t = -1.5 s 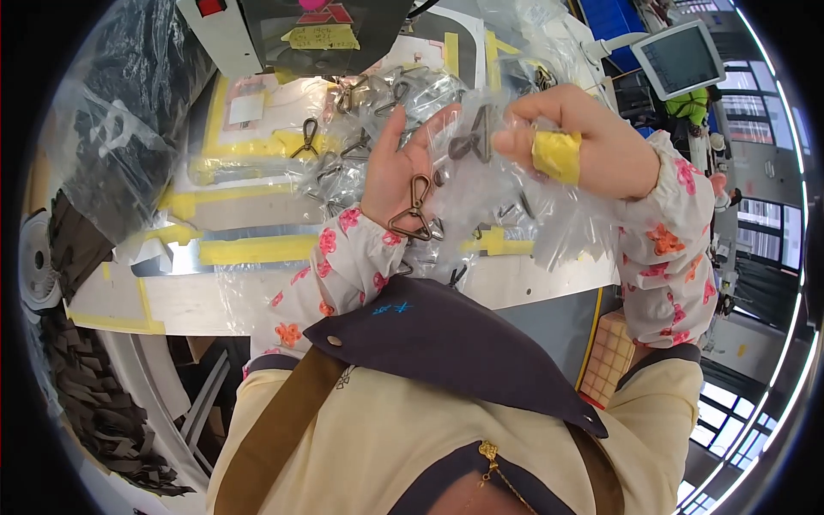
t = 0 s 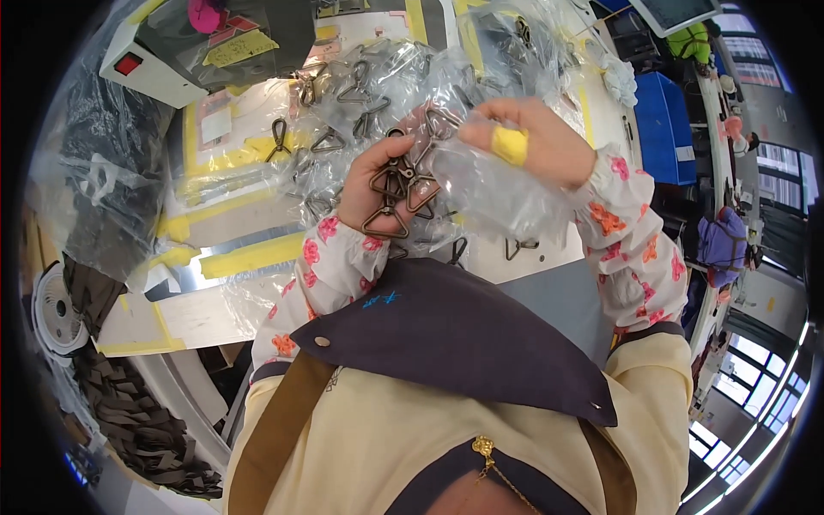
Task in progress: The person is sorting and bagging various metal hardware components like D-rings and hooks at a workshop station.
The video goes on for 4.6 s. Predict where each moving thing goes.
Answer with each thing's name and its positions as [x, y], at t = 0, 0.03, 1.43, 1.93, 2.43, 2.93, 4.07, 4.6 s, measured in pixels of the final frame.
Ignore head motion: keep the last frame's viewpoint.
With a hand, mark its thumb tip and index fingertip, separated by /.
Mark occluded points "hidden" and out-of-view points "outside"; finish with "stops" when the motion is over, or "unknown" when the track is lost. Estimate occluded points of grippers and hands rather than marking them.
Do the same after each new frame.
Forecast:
bunch of clear plastic bags: [496, 191] [491, 189] [556, 234] [580, 236] [644, 262] [568, 303] [513, 266] [506, 301]
bunch of metal swivel hooks: [399, 191] [401, 192] [446, 222] [453, 217] [440, 170] hidden hidden hidden
left hand: [392, 139]/[421, 121] [393, 142]/[423, 127] [461, 154]/[480, 167] [479, 151]/[504, 155] [461, 108]/[482, 106] outside [452, 157]/[459, 148] [456, 257]/[474, 232]
right hand: [475, 133]/[482, 132] [471, 129]/[480, 131] [549, 151]/[547, 167] [561, 177]/[560, 180] [653, 222]/[653, 221] [577, 272]/[575, 248] [507, 238]/[514, 207] [514, 279]/[526, 272]

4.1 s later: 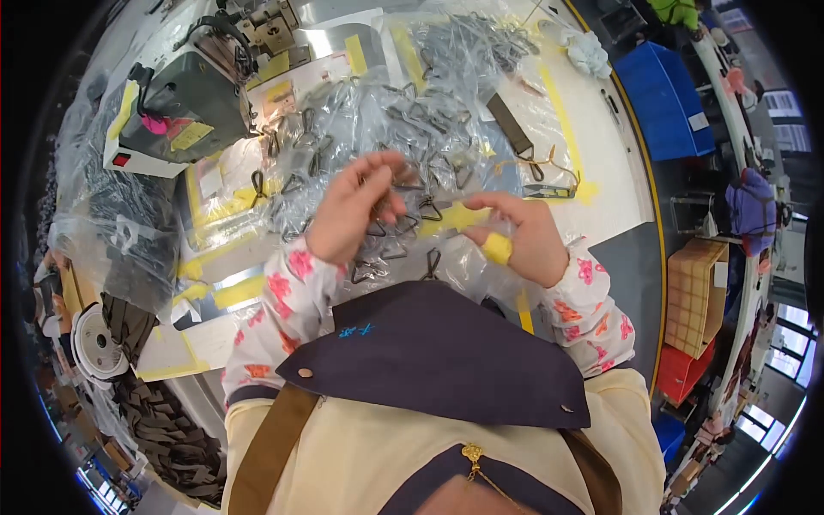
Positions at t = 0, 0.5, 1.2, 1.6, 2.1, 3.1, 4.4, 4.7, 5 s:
bunch of clear plastic bags: [474, 268] [487, 305] [466, 293] [442, 293] [425, 292] [450, 182] [512, 128] [542, 256] [479, 261]
metal swivel hook: hidden hidden [437, 235] [422, 244] [378, 275] hidden hidden hidden hidden
metal swivel hook: hidden hidden hidden hidden hidden [378, 142] [326, 135] [361, 152] [324, 88]
left hand: [388, 172]/[401, 161] [423, 266]/[434, 239] [419, 238]/[412, 207] [390, 244]/[403, 235] [371, 229]/[395, 225] [360, 123]/[370, 126] [340, 130]/[352, 125] [353, 168]/[342, 148] [350, 105]/[341, 107]
right hand: [464, 240]/[464, 206] [493, 281]/[505, 272] [457, 254]/[451, 250] [436, 254]/[452, 261] [439, 276]/[461, 272] [395, 121]/[425, 124] [519, 77]/[554, 82] [520, 217]/[521, 195] [450, 234]/[454, 200]

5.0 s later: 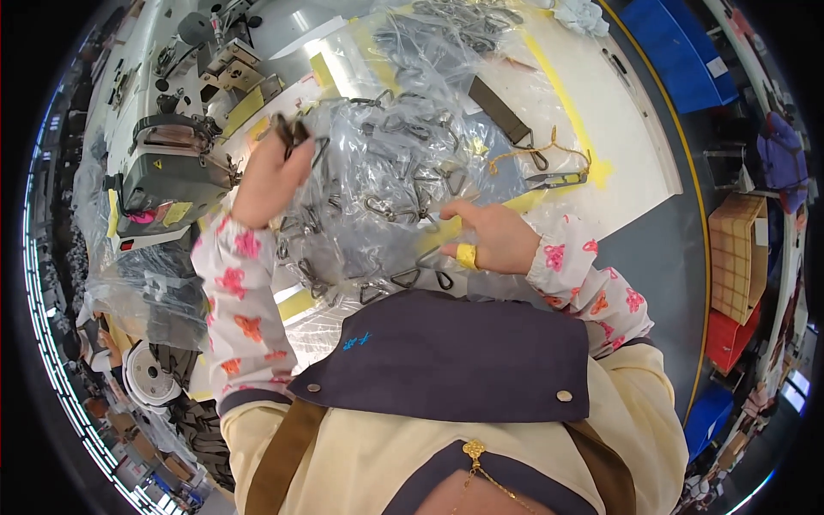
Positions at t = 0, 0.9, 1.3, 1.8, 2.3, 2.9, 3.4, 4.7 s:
bunch of clear plastic bags: [483, 277] [523, 293] [518, 303] [479, 302] [507, 274] [479, 275] [483, 272] [310, 344]
metal swivel hook: [412, 274] [412, 274] [443, 264] [419, 300] [426, 292] [434, 283] [419, 261] hidden
metal swivel hook: hidden [425, 205] [425, 205] [425, 205] [425, 205] [422, 209] [456, 210] hidden
left hand: [320, 144]/[314, 145] [426, 271]/[425, 226] [436, 277]/[430, 258] [440, 309]/[440, 297] [447, 293]/[454, 284] [414, 279]/[422, 273] [406, 277]/[421, 265] [359, 357]/[270, 337]
right hand: [448, 253]/[450, 216] [478, 251]/[483, 229] [485, 263]/[490, 241] [469, 266]/[469, 256] [501, 243]/[505, 235] [454, 235]/[444, 221] [477, 235]/[473, 211] [272, 312]/[269, 303]

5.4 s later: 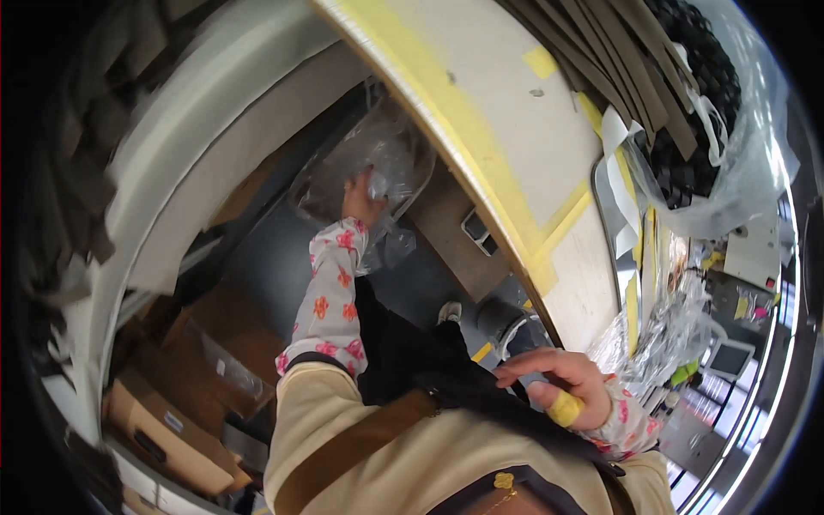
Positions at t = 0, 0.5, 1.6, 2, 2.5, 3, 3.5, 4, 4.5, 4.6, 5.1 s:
metal swivel hook: hidden hidden hidden hidden hidden [641, 342] [665, 324] [656, 355] [661, 305] [658, 306] [658, 317]
metal swivel hook: hidden hidden hidden hidden hidden hidden hidden [676, 291] [676, 291] [676, 291] [691, 325]
left hand: [375, 197]/[364, 166] [311, 235]/[308, 230] [376, 328]/[373, 321] [425, 263]/[425, 261] [404, 225]/[399, 220] [638, 342]/[638, 331] [665, 328]/[667, 318] [656, 337]/[653, 341] [669, 302]/[668, 291] [669, 304]/[666, 290] [674, 301]/[672, 305]
right hand: [529, 387]/[508, 372] [608, 328]/[610, 305] [551, 272]/[548, 260] [599, 264]/[601, 250] [616, 288]/[625, 276] [626, 401]/[631, 395] [658, 364]/[648, 351] [675, 375]/[668, 383] [685, 336]/[692, 330] [673, 310]/[683, 301] [693, 327]/[687, 324]

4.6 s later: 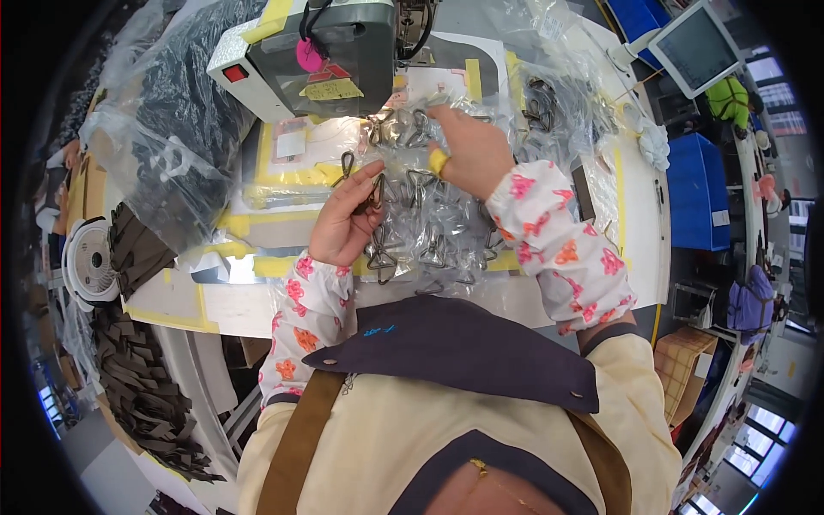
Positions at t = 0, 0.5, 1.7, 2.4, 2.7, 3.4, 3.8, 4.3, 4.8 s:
metal swivel hook: [372, 196] [394, 199] [299, 237] [522, 114] hidden hidden hidden hidden hidden
metal swivel hook: [416, 129] [412, 163] [300, 229] [527, 114] hidden hidden hidden hidden hidden
bunch of clear plastic bags: hidden hidden hidden hidden [545, 249] [480, 236] [475, 240] [473, 238] [440, 243]
bunch of metal swivel hooks: hidden hidden hidden hidden hidden [460, 196] [463, 191] [446, 183] [419, 198]
left hand: [367, 186]/[377, 164] [370, 174]/[401, 163] [285, 210]/[298, 200] [526, 96]/[534, 101] [510, 109]/[504, 97] [426, 168]/[437, 162] [414, 186]/[435, 163] [415, 187]/[421, 172] [402, 175]/[433, 168]
right hand: [441, 147]/[442, 121] [430, 154]/[434, 153] [359, 176]/[348, 168] [560, 206]/[564, 201] [541, 228]/[546, 223] [479, 197]/[489, 174] [478, 192]/[477, 200] [466, 198]/[484, 200] [432, 212]/[455, 210]

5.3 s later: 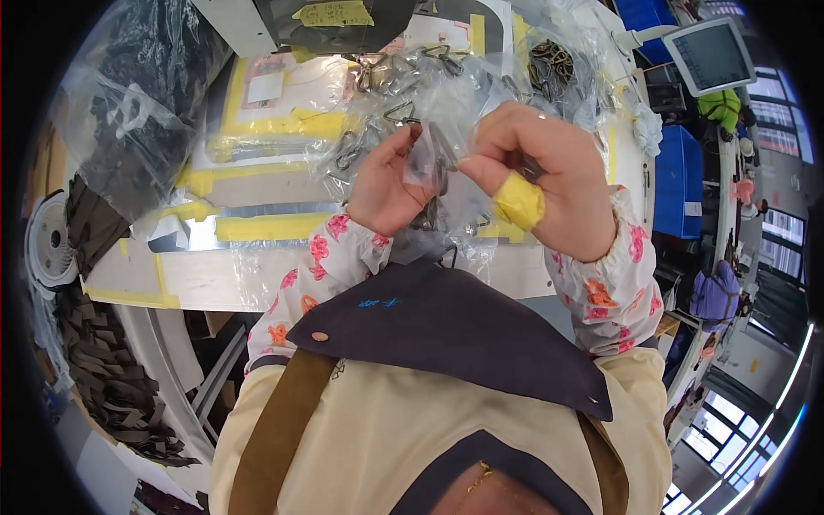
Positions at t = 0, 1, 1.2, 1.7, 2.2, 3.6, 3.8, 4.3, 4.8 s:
bunch of clear plastic bags: [470, 193] [517, 211] [491, 218] [452, 242] [599, 206] [523, 273] [523, 254] [553, 257] [541, 254]
bunch of metal swivel hooks: [435, 161] [394, 109] [392, 109] [424, 152] [457, 151] hidden hidden [489, 185] hidden
left hand: [398, 127]/[429, 122] [407, 114]/[382, 100] [404, 131]/[389, 114] [453, 165]/[450, 156] [476, 110]/[498, 125] [444, 183]/[462, 199] [454, 175]/[489, 201] [518, 131]/[531, 163] [531, 138]/[542, 133]
right hand: [469, 170]/[491, 159] [515, 150]/[518, 163] [485, 176]/[514, 185] [459, 194]/[463, 196] [611, 188]/[624, 207] [521, 246]/[537, 256] [528, 281]/[550, 282] [580, 231]/[587, 242] [549, 204]/[539, 196]

